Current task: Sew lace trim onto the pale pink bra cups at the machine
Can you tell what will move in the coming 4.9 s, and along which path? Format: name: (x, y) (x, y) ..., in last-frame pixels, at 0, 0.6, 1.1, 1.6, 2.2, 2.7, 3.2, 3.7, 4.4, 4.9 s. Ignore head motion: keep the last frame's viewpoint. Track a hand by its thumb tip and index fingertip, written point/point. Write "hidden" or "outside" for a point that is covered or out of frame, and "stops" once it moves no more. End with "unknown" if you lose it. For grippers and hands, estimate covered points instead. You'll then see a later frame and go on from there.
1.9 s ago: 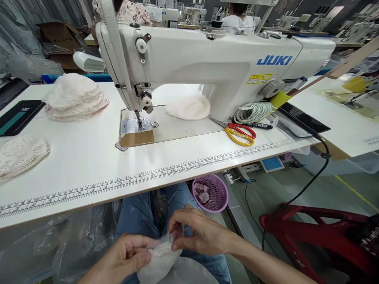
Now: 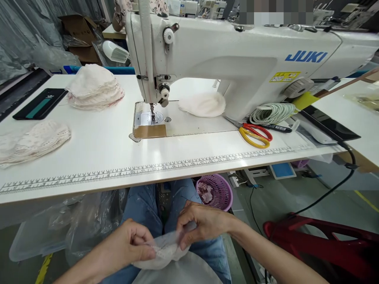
pale pink bra cup with lace trim: (163, 251) (160, 254) (156, 250) (161, 246) (159, 243) (160, 242) (158, 245) (159, 245) (158, 243) (157, 240)
left hand: (161, 254)/(154, 259) (152, 253)/(144, 263) (159, 247)/(149, 258) (153, 258)/(150, 256) (152, 249)/(151, 249) (157, 242)/(160, 246) (153, 244)/(159, 250) (158, 241)/(160, 252) (154, 236)/(158, 248) (158, 240)/(162, 242)
right hand: (178, 251)/(175, 245) (176, 259)/(171, 251) (175, 253)/(170, 246) (175, 252)/(173, 246) (164, 250)/(169, 246) (164, 248)/(171, 245) (168, 259)/(169, 247) (167, 264)/(171, 248) (158, 251)/(168, 243) (156, 247)/(166, 243)

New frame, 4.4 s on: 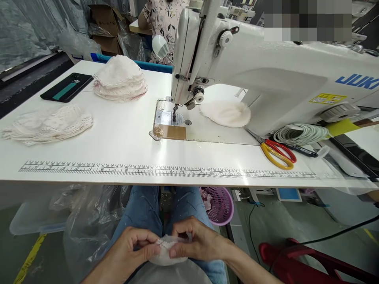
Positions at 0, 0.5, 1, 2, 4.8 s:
pale pink bra cup with lace trim: (168, 251) (166, 247) (168, 254) (171, 261) (184, 258)
red and yellow handled scissors: (274, 150) (274, 150) (274, 150) (274, 150) (269, 245)
left hand: (166, 243)/(165, 255) (168, 248)/(168, 249) (166, 248)/(165, 258) (173, 250)/(170, 263) (177, 256)/(175, 257)
right hand: (169, 260)/(176, 252) (167, 256)/(175, 252) (173, 269)/(177, 256) (172, 264)/(179, 255) (265, 244)/(258, 223)

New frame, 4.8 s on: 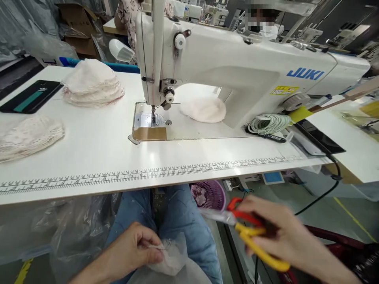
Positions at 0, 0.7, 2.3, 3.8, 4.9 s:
pale pink bra cup with lace trim: (171, 256) (170, 264) (146, 232) (140, 246) (147, 265)
red and yellow handled scissors: (246, 227) (208, 252) (232, 144) (237, 146) (237, 146)
left hand: (164, 255)/(163, 256) (164, 264)/(164, 269) (152, 233)/(149, 241) (138, 239)/(135, 258) (139, 260)/(142, 263)
right hand: (242, 228)/(236, 209) (215, 259)/(202, 241) (237, 148)/(233, 141) (145, 253)/(148, 244) (158, 250)/(165, 242)

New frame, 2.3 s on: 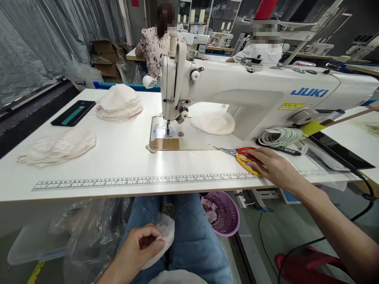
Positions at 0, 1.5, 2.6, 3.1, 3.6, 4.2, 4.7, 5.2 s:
pale pink bra cup with lace trim: (162, 237) (159, 252) (164, 275) (168, 266) (167, 267) (145, 228) (105, 105) (124, 101)
red and yellow handled scissors: (244, 157) (252, 160) stops
left hand: (168, 239)/(163, 248) (155, 243)/(150, 264) (153, 267)/(156, 271) (150, 263)/(151, 274) (150, 271)/(158, 275) (75, 245)/(114, 242) (79, 102)/(80, 96) (115, 104)/(112, 97)
right hand: (249, 160)/(245, 154) (161, 257)/(163, 251) (173, 257)/(178, 252) (178, 258)/(180, 253) (181, 246)/(185, 244) (141, 212)/(153, 216) (115, 77)/(117, 82) (128, 82)/(132, 81)

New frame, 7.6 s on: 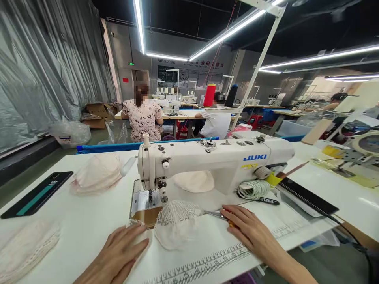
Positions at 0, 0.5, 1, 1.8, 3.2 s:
sheer mesh lining piece: hidden hidden (197, 182) (211, 198) outside
right hand: (232, 225)/(223, 211) (195, 190)/(194, 180) (206, 180)/(202, 183) (229, 185)/(224, 193) outside

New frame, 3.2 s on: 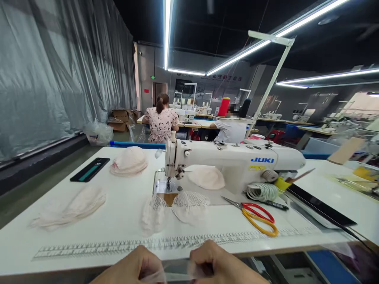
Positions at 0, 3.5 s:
sheer mesh lining piece: (172, 275) (216, 243)
left hand: (161, 280)/(152, 283) (196, 221)/(195, 229)
right hand: (185, 283)/(191, 274) (214, 237)/(218, 244)

